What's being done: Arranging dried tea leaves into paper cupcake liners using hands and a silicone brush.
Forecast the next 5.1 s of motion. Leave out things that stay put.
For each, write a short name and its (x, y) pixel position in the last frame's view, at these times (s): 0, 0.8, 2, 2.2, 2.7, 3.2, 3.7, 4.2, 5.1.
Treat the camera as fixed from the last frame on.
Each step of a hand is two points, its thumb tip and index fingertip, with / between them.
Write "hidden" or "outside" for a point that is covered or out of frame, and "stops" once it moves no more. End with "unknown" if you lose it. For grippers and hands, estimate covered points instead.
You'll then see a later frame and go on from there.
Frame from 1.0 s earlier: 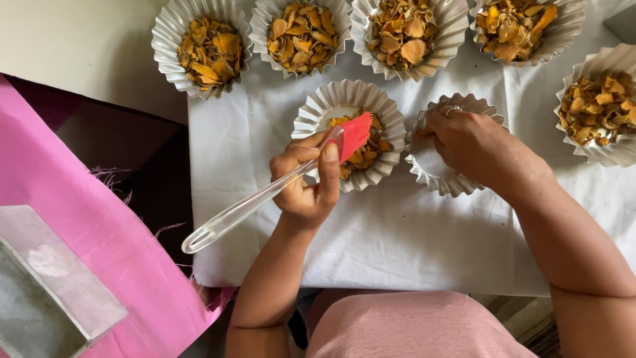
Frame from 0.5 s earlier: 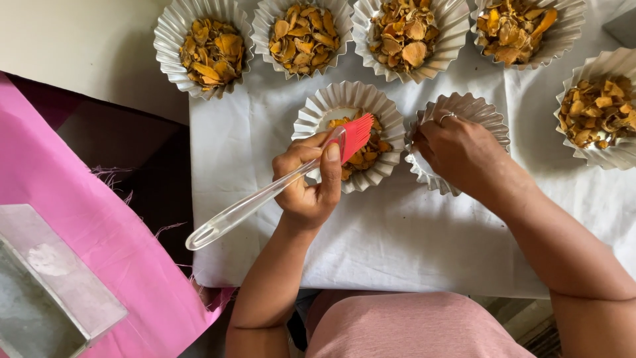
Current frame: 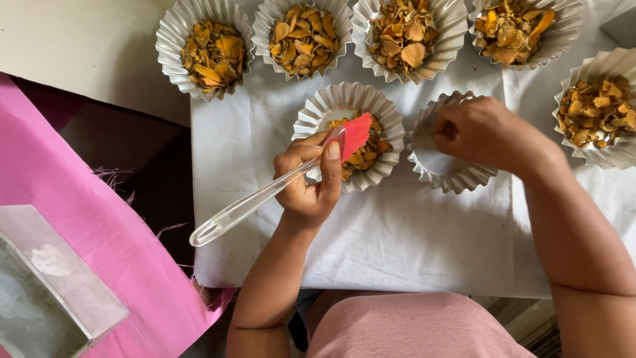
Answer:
red silicone brush with clear handle: (286, 179) (272, 184) (271, 180) (260, 181) (212, 166) (226, 171) (224, 185) (151, 232) (220, 165)
empty fluted silver cup: (455, 143) (464, 140) (487, 154) (540, 190) (633, 226) (635, 228) outside stops
fluted silver cup of dried leaves: (599, 107) (599, 107) (599, 107) (599, 107) (599, 107) (599, 107) (600, 108) (395, 107) (237, 159)
left hand: (335, 146)/(322, 154) (316, 150)/(301, 160) (316, 146)/(298, 153) (305, 144)/(288, 151) (228, 139)/(218, 119) (232, 155)/(222, 133) (229, 168)/(219, 146) (158, 221)/(131, 201) (224, 165)/(222, 132)
right hand: (437, 145)/(445, 140) (382, 146)/(376, 133) (456, 191)/(463, 191) (502, 226)/(507, 222) (603, 254)/(615, 250) (568, 211)/(597, 190) (602, 166)/(598, 167) (437, 176)/(432, 181) (369, 184)/(373, 179)

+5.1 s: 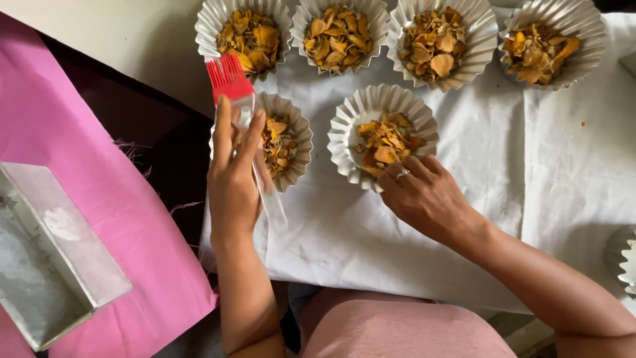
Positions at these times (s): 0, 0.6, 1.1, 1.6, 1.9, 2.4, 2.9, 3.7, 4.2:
red silicone brush with clear handle: (250, 144) (267, 111) stops
fluted silver cup of dried leaves: (383, 137) (425, 153) (425, 153) (425, 153) (425, 153) (425, 153) (425, 153) (423, 153) (383, 137)
small clear plastic bag: hidden hidden hidden hidden (508, 206) (533, 172) (486, 181) (538, 127) (487, 127)
left hand: (253, 145)/(257, 113) (242, 138)/(273, 90) (259, 117)/(270, 92) (458, 259)/(453, 207) (429, 199)/(433, 188) (422, 172)/(384, 120) (466, 194)/(485, 173) (430, 212)/(429, 180) (359, 184)/(363, 174)
right hand: (384, 184)/(388, 179) (458, 223)/(460, 191) unknown

